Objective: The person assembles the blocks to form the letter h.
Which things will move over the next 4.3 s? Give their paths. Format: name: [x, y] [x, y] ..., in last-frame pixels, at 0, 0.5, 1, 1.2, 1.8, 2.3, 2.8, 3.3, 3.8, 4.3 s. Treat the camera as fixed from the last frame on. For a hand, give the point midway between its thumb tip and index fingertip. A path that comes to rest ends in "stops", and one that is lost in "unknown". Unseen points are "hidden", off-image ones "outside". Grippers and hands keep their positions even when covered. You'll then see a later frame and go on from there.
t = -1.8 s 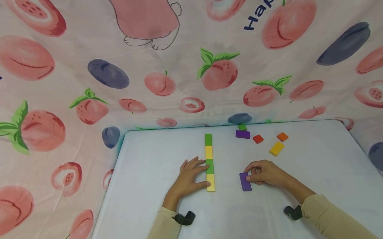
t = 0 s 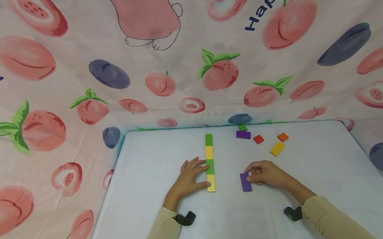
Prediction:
purple rectangular block: [243, 135] [243, 135] [242, 134] [241, 136] [238, 142] [243, 148] [244, 156] [242, 163] stops
right hand: [247, 176] [245, 153] [247, 132] [246, 136] [242, 143] [242, 146] [243, 153] [242, 161] stops

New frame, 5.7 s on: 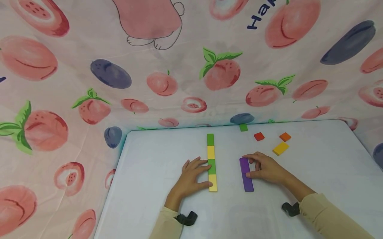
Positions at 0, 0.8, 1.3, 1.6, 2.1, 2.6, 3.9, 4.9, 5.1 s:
yellow rectangular block: [281, 149] [281, 149] [281, 149] [281, 149] [281, 149] [281, 149] [280, 149] [281, 149] [271, 149]
right hand: [245, 166] [245, 167] [245, 167] [245, 167] [246, 167] [246, 166] [285, 146] [282, 148] [274, 144]

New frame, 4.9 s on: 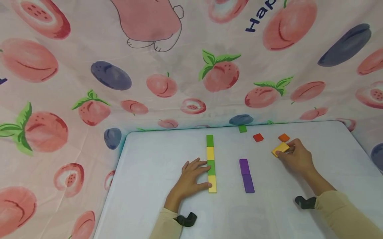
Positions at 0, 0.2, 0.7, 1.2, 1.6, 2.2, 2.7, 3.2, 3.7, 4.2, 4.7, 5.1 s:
yellow rectangular block: [280, 149] [270, 150] [236, 140] [223, 145] [223, 145] [222, 146] stops
right hand: [281, 149] [273, 145] [239, 138] [226, 142] stops

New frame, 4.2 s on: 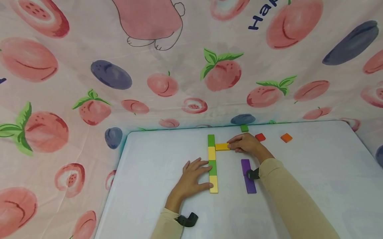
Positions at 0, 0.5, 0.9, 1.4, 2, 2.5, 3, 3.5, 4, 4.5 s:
green square block: [244, 128] [244, 128] [244, 128] [244, 128] [244, 128] [244, 128] [243, 129] [244, 130] [245, 132] [238, 146]
right hand: [229, 145] [229, 145] [229, 145] [228, 145] [232, 139] [247, 126] [245, 128] [245, 130] [245, 133] [237, 148]

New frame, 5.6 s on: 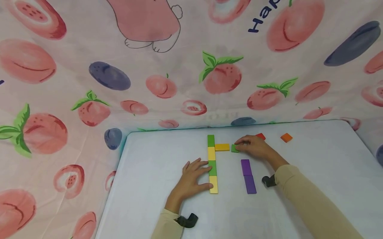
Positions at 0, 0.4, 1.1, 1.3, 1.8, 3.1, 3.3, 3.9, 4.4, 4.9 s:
right hand: [236, 146] [236, 147] [236, 147] [236, 147] [236, 147] [236, 145] [236, 145] [236, 146] [237, 143] [258, 135]

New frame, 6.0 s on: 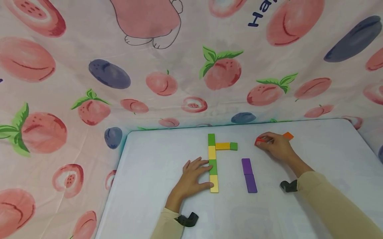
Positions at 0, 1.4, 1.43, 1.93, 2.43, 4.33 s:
red square block: [259, 141] [243, 147] stops
right hand: [258, 141] [246, 147] stops

